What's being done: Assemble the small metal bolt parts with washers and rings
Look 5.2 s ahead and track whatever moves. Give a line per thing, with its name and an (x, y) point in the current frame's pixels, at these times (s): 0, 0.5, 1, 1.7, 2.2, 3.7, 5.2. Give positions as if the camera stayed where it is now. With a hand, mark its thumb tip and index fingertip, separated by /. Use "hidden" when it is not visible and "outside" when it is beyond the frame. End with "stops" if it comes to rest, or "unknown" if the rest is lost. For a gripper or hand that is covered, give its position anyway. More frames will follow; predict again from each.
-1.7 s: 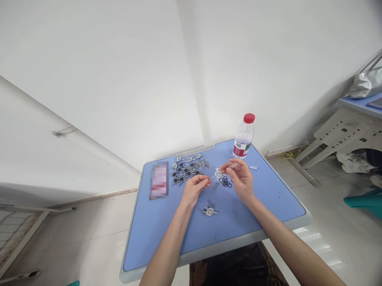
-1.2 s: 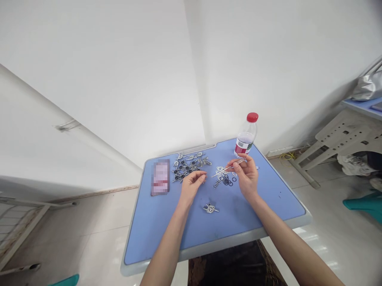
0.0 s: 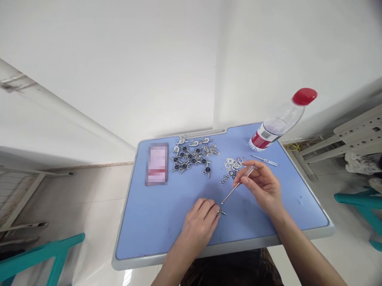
small screwdriver with red and clear handle: (239, 184) (236, 188) (232, 190) (230, 192) (229, 193) (225, 198) (227, 184)
left hand: (217, 212)/(222, 211) (218, 213)/(221, 212) (217, 209)/(220, 212) (217, 209)/(220, 211) (218, 209)/(220, 211) (218, 209)/(219, 212) (226, 216)/(220, 202)
right hand: (244, 179)/(244, 165) (240, 182)/(239, 167) (234, 186)/(233, 171) (232, 185)/(230, 170) (229, 188)/(226, 170) (226, 195)/(219, 181) (229, 171)/(230, 157)

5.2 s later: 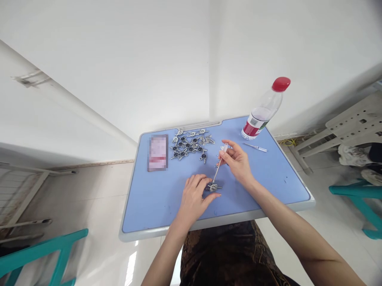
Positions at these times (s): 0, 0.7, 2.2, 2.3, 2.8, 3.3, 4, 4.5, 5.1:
small screwdriver with red and clear handle: (219, 164) (217, 165) (215, 171) (215, 171) (225, 168) (223, 170) (219, 169) (217, 171) (214, 173)
left hand: (219, 193)/(213, 182) (212, 185)/(212, 187) (209, 185)/(210, 185) (209, 186)/(210, 183) (214, 189)/(215, 185) stops
right hand: (220, 152)/(222, 142) (219, 153)/(220, 143) (217, 168)/(221, 145) (219, 167)/(224, 144) (228, 163)/(235, 142) (224, 169)/(226, 147) (219, 168)/(220, 148) (217, 171)/(217, 151) (216, 175)/(208, 162)

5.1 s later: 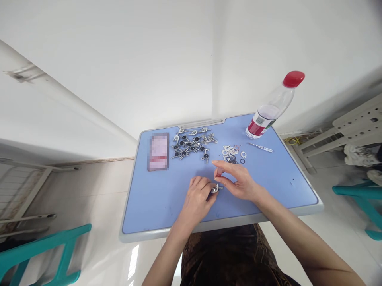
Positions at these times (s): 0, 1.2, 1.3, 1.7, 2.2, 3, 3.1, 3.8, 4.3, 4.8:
small screwdriver with red and clear handle: (218, 176) (219, 178) (219, 178) (221, 180) (220, 183) (220, 184) (220, 181) (223, 166) (223, 166) (218, 167)
metal bolt assembly with washer: (215, 189) (214, 190) (214, 191) (214, 190) (214, 191) (214, 191) (214, 191) (213, 174) stops
left hand: (216, 190)/(217, 188) (216, 191)/(216, 191) (216, 191)/(216, 190) (218, 192)/(217, 191) (218, 192)/(217, 191) (217, 192)/(217, 192) (218, 192)/(217, 192) (215, 176)/(217, 175) stops
right hand: (219, 177)/(212, 164) (220, 177)/(211, 170) (218, 178)/(209, 172) (225, 174)/(212, 169) (221, 177)/(211, 176) (219, 176)/(205, 171) (220, 171)/(204, 167) (228, 156)/(213, 151) (221, 155)/(218, 150) (218, 155)/(207, 148)

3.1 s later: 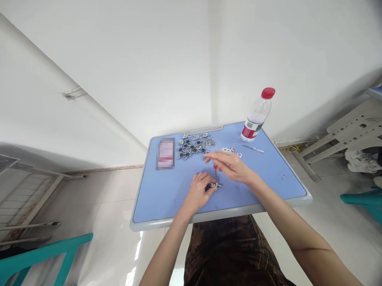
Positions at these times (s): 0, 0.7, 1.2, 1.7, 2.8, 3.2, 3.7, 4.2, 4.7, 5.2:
small screwdriver with red and clear handle: (215, 169) (218, 159) (219, 160) (214, 160) (218, 161) (216, 160) (216, 160) (214, 160) (218, 155) (216, 157)
metal bolt assembly with washer: (213, 185) (212, 171) stops
left hand: (216, 186)/(216, 186) (214, 173)/(216, 172) stops
right hand: (215, 162)/(203, 159) (222, 151)/(210, 147) (217, 150)/(214, 147) (214, 150)/(205, 145) (219, 155)/(211, 146) (214, 151)/(208, 150) (214, 151)/(207, 148) (212, 151)/(207, 149) (220, 144)/(216, 135) (217, 147)/(213, 140)

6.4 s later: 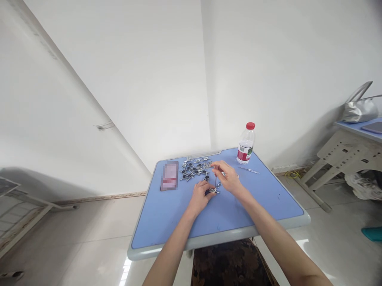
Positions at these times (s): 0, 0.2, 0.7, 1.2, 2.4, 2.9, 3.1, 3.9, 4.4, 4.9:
right hand: (215, 169)/(210, 167) (217, 170)/(208, 162) (213, 170)/(209, 169) (218, 170)/(212, 165) (217, 171)/(213, 168) (218, 174)/(214, 170) (215, 176)/(210, 173) (220, 171)/(218, 167) (219, 171)/(217, 168) (216, 174)/(208, 168)

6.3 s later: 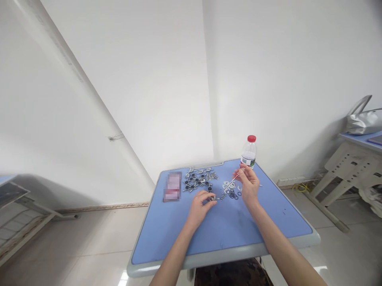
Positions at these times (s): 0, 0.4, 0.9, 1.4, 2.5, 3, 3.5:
metal bolt assembly with washer: (213, 199) (210, 161) (217, 165) stops
pile of black and silver bolt parts: (198, 183) (198, 183) (198, 183) (198, 183) (206, 186) (208, 187) (208, 189)
left hand: (217, 200)/(217, 196) (212, 164)/(214, 161) (217, 168)/(218, 168) (191, 170)/(197, 169) (199, 184)/(202, 179) (202, 188)/(204, 183) (203, 189)/(201, 183)

